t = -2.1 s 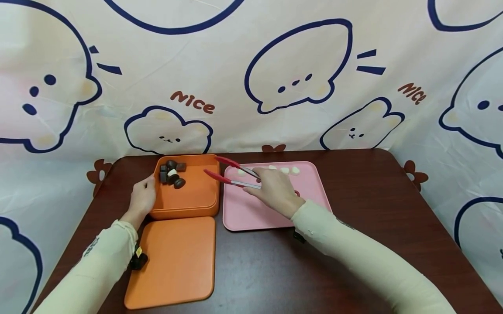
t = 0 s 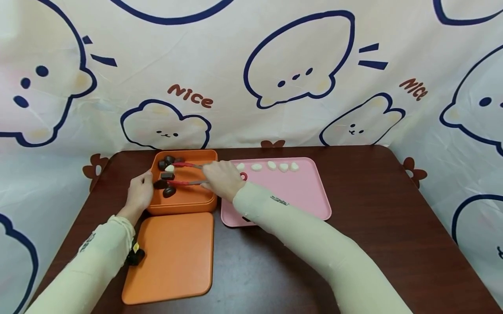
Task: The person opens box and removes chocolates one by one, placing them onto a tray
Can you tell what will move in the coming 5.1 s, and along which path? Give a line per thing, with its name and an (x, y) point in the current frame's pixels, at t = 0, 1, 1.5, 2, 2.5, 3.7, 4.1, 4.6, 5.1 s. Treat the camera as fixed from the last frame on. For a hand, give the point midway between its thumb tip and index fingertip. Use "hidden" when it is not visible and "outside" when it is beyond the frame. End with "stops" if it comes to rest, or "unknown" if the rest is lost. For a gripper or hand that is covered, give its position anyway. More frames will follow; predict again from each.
red-tipped metal tongs: (191, 174) (188, 173) (186, 174) (185, 178) (187, 176) (202, 177) (217, 178) (237, 179) (259, 182)
white chocolate: (170, 168) (170, 168) (170, 168) (168, 173) (168, 171) (176, 170) (189, 168) (210, 168) (230, 170)
right hand: (200, 182) (196, 182) (192, 183) (192, 186) (194, 185) (211, 186) (225, 188) (247, 191) (266, 194)

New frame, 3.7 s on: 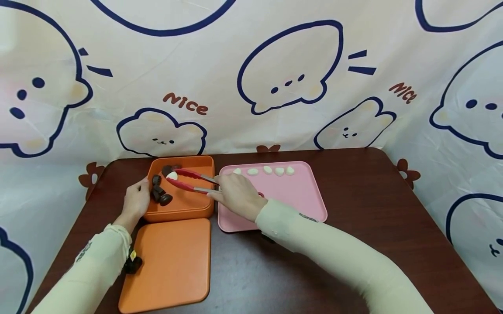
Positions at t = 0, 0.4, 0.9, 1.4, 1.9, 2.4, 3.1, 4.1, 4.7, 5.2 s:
red-tipped metal tongs: (198, 182) (212, 183) (233, 183) (255, 186) (278, 185) (303, 180) (323, 179) (322, 178) (316, 175) (301, 176)
white chocolate: (172, 176) (185, 174) (206, 174) (226, 175) (251, 172) (278, 167) (301, 167) hidden hidden hidden
right hand: (207, 191) (220, 192) (242, 195) (261, 198) (283, 194) (307, 188) (327, 189) (328, 191) (323, 189) (307, 188)

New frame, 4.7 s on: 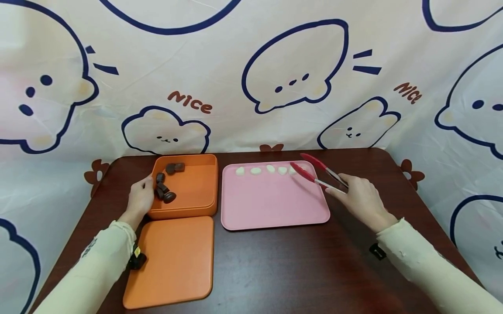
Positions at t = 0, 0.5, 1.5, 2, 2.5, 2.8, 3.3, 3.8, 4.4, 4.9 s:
red-tipped metal tongs: (320, 174) (305, 176) (269, 182) (247, 187) (222, 189) (209, 191) (197, 193) (189, 196) (189, 192) (200, 189)
oval dark chocolate: (169, 197) (169, 197) (169, 197) (169, 197) (169, 197) (169, 197) (169, 197) (169, 196) (170, 190) (176, 185)
right hand: (327, 188) (311, 187) (274, 192) (254, 199) (231, 200) (218, 199) (205, 200) (198, 202) (201, 200) (211, 197)

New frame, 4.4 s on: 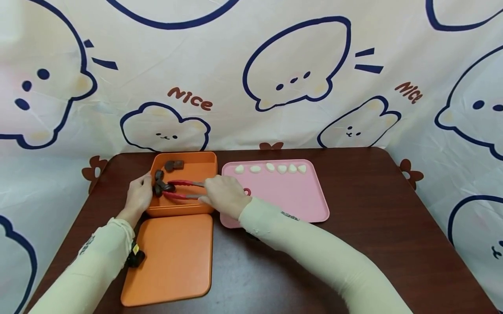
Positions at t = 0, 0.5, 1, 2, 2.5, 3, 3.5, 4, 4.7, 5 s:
red-tipped metal tongs: (189, 190) (199, 187) (212, 186) (248, 189) (264, 198) (267, 201) (264, 193) (235, 191) (201, 190) (192, 189)
oval dark chocolate: (169, 188) (175, 183) (185, 179) (220, 180) (236, 189) (242, 194) stops
right hand: (201, 198) (210, 195) (222, 194) (258, 201) (271, 207) (274, 212) (272, 206) (245, 202) (210, 200) (199, 198)

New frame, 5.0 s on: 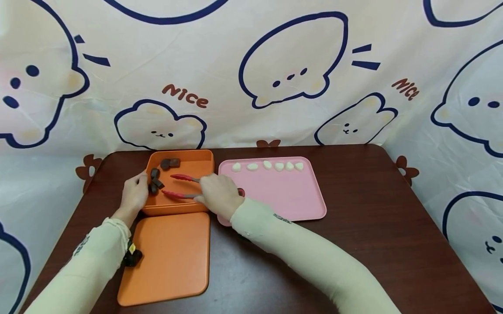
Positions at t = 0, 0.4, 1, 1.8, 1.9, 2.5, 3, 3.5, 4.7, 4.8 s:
red-tipped metal tongs: (188, 188) (180, 185) (180, 187) (189, 185) (192, 185) (198, 191) (209, 189) (228, 190) (273, 198) (277, 199)
rectangular dark chocolate: (159, 184) (159, 184) (158, 181) (162, 175) (163, 176) (167, 180) (174, 176) (193, 174) (241, 180) (244, 181)
right hand: (195, 197) (189, 195) (189, 195) (200, 194) (202, 195) (208, 200) (219, 200) (238, 203) (280, 210) (283, 212)

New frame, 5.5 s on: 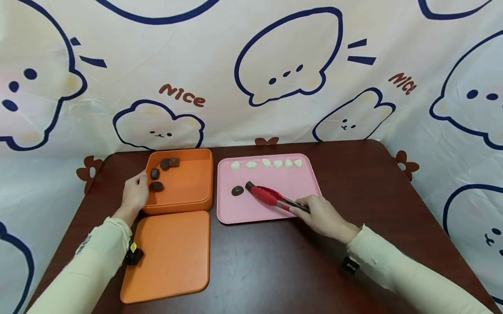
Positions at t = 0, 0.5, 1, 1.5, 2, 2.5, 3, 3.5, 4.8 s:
red-tipped metal tongs: (280, 201) (281, 199) (280, 201) (282, 195) (275, 190) (259, 186) (231, 187) (199, 182) (179, 186)
right hand: (287, 215) (288, 213) (287, 214) (290, 209) (278, 202) (264, 199) (238, 199) (210, 192) (188, 194)

